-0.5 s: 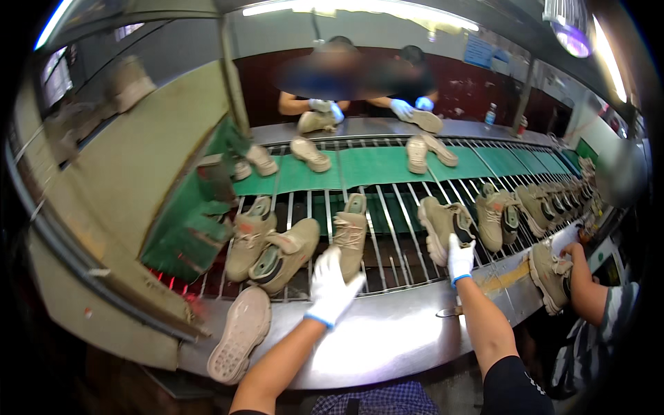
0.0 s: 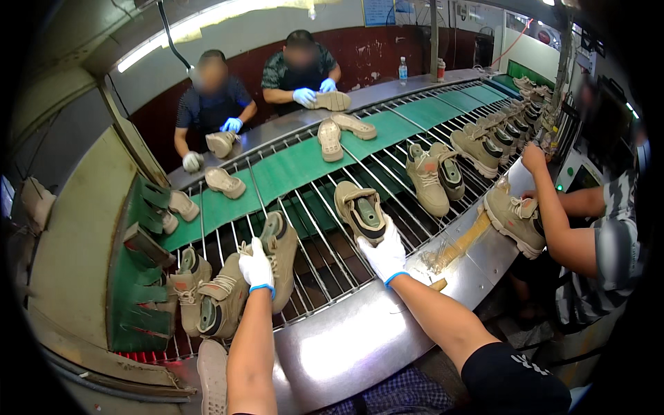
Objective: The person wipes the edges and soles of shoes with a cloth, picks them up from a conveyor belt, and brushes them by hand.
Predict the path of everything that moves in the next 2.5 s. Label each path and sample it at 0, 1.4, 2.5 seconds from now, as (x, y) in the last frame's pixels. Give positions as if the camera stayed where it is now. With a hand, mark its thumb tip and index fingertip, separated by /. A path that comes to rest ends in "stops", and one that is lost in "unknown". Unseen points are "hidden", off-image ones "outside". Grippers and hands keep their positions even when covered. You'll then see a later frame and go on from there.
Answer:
beige lace-up shoe upper: (279, 256) (385, 384) outside
beige rubber sole: (213, 378) (231, 390) (366, 395)
left hand: (256, 235)/(256, 244) (229, 353)/(200, 340) (348, 403)/(351, 385)
right hand: (361, 238)/(388, 212) (401, 366)/(378, 371) (399, 398)/(382, 407)

